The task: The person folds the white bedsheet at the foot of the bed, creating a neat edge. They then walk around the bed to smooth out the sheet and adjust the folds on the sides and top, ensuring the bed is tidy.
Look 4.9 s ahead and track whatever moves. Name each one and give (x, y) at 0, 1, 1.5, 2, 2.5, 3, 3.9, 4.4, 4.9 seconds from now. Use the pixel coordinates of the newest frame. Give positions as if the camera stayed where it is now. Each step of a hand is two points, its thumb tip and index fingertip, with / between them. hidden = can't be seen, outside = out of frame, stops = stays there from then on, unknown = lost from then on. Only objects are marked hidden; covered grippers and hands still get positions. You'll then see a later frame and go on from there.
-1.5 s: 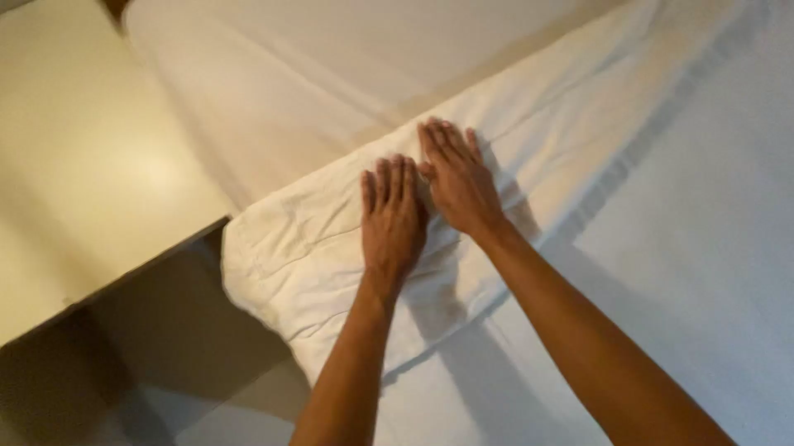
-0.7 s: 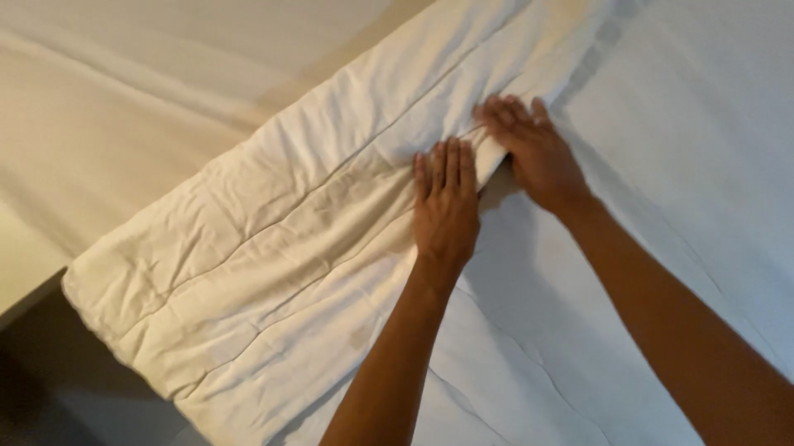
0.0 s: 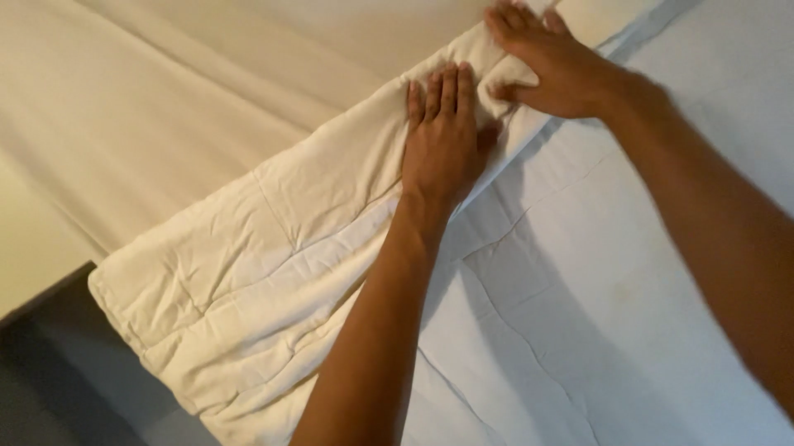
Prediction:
white quilted bedsheet: (521, 235) (513, 233) (536, 197) (539, 178) (519, 181) (459, 182) (471, 182) (508, 181) (577, 107)
left hand: (498, 125)/(460, 65) (497, 163)/(481, 112) (418, 212)/(404, 160) (407, 223)/(385, 178) (394, 232)/(354, 193) (296, 209)/(248, 190) (247, 233)/(238, 231) (295, 302)/(285, 299) outside
right hand: (496, 92)/(492, 13) (556, 112)/(511, 69) (446, 200)/(406, 149) (428, 218)/(389, 173) (393, 228)/(365, 180) (307, 215)/(282, 170) (247, 225)/(220, 169) (304, 276)/(281, 225) outside/(426, 403)

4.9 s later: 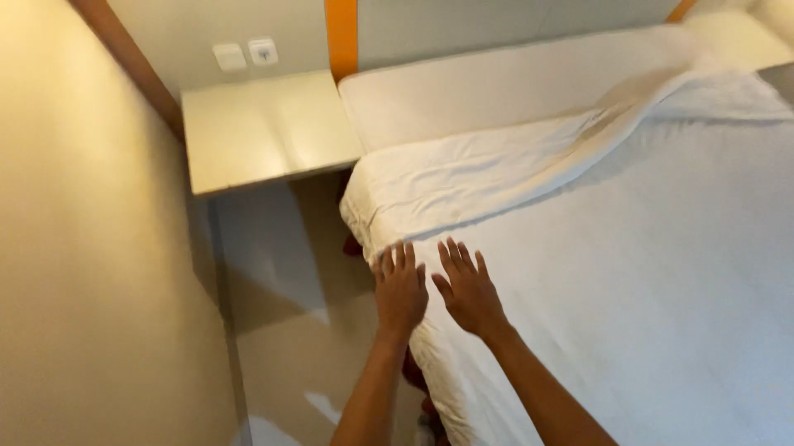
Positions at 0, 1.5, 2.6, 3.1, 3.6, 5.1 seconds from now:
left hand: (422, 266)/(407, 244) outside outside outside outside outside
right hand: (435, 277)/(442, 245) outside outside unknown

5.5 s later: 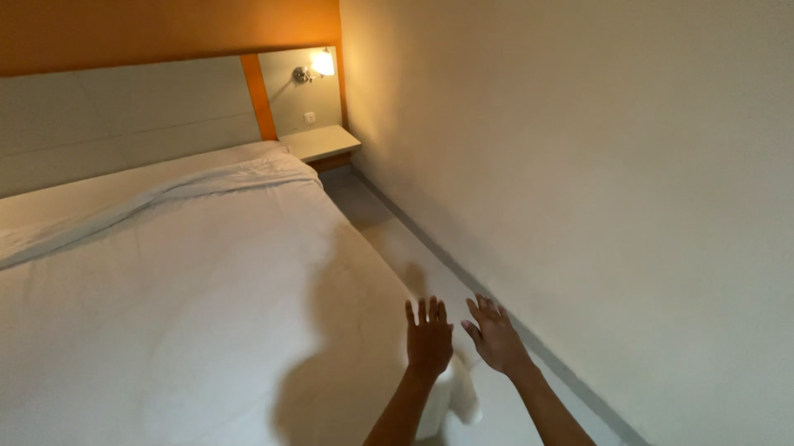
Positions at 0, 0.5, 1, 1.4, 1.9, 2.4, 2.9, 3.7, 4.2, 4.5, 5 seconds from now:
white quilted bedsheet: (167, 316) (167, 316) (167, 316) (167, 316) (167, 316) (167, 316) (167, 316) (227, 206) (239, 206) (242, 211) (254, 197)
left hand: (450, 324)/(439, 300) (486, 247)/(476, 231) (473, 214)/(460, 200) (442, 196)/(428, 186) (383, 165)/(371, 151) (343, 149)/(330, 143) (301, 155)/(287, 146) (280, 196)/(268, 188) (286, 183)/(275, 181) (292, 193)/(280, 188) (307, 177)/(290, 171)
right hand: (464, 321)/(470, 299) (501, 245)/(501, 228) (486, 198)/(481, 187) (454, 182)/(447, 174) (395, 150)/(388, 142) (353, 137)/(345, 130) (306, 141)/(297, 136) (277, 182)/(267, 177) (286, 176)/(274, 174) (291, 183)/(281, 181) (301, 170)/(290, 163)

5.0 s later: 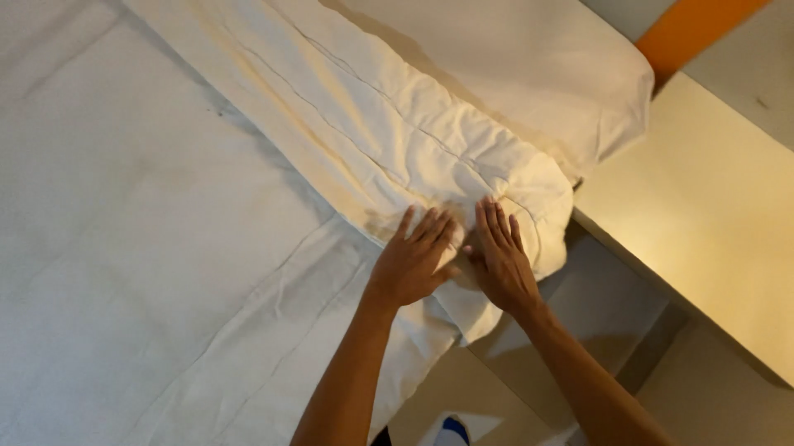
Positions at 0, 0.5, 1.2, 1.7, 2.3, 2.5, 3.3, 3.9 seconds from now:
white quilted bedsheet: (223, 223) (265, 218) (301, 220) (326, 217) (249, 191) (239, 174) (172, 152) (150, 148)
left hand: (457, 274)/(449, 221) (484, 257)/(483, 227) (512, 269)/(511, 240) (506, 213)/(499, 169) (463, 195)/(459, 159) (430, 146)/(407, 109) (309, 62)/(269, 38) (266, 70)/(238, 39)
right hand: (468, 249)/(480, 205) (485, 264)/(490, 227) (540, 272)/(541, 244) (518, 202)/(537, 155) (483, 187)/(495, 155) (457, 160)/(467, 120) (312, 57)/(318, 10) (280, 55)/(268, 9)

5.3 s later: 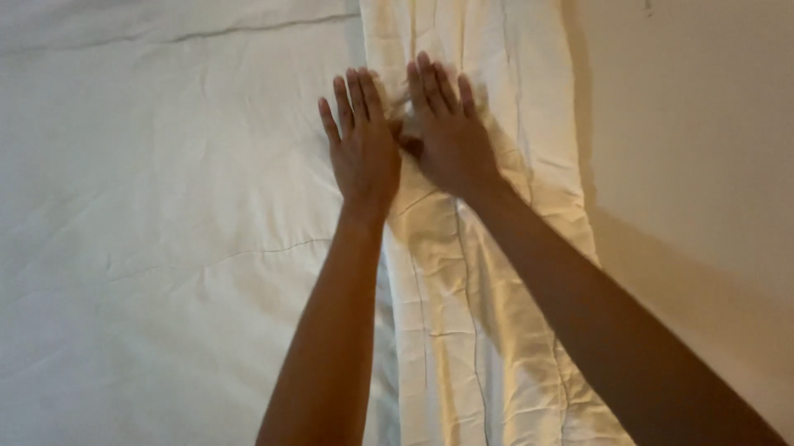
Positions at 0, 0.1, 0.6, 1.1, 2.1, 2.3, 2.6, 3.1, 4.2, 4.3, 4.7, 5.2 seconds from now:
white quilted bedsheet: (254, 223) (256, 222) (256, 225) (241, 252) (234, 316) (238, 315) (236, 331) (211, 383) outside outside outside outside
left hand: (394, 118)/(363, 72) (399, 114)/(369, 68) (389, 118)/(381, 75) (405, 151)/(381, 99) (401, 257)/(380, 216) (395, 256)/(375, 213) (435, 307)/(410, 258) (422, 415)/(435, 353) outside outside outside outside
right hand: (395, 137)/(416, 64) (402, 134)/(416, 66) (409, 120)/(405, 81) (410, 150)/(418, 93) (411, 267)/(412, 232) (418, 278)/(416, 234) (435, 317)/(439, 268) (450, 420)/(453, 370) outside outside outside outside

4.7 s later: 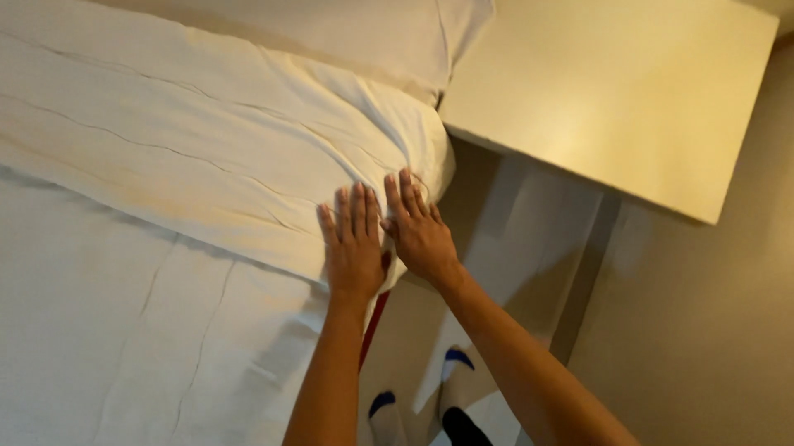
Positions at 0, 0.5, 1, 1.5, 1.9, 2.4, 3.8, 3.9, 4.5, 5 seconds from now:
white quilted bedsheet: (186, 235) outside outside (52, 130) outside outside stops
left hand: (388, 247)/(368, 190) (397, 315)/(392, 270) (339, 243)/(335, 195) (332, 109)/(323, 62) (336, 125)/(322, 79) (315, 191)/(297, 156) outside outside unknown
right hand: (383, 222)/(391, 178) (429, 326)/(439, 284) (341, 235)/(363, 181) (331, 115)/(348, 65) (331, 128)/(357, 82) (404, 162)/(417, 116) outside outside outside unknown

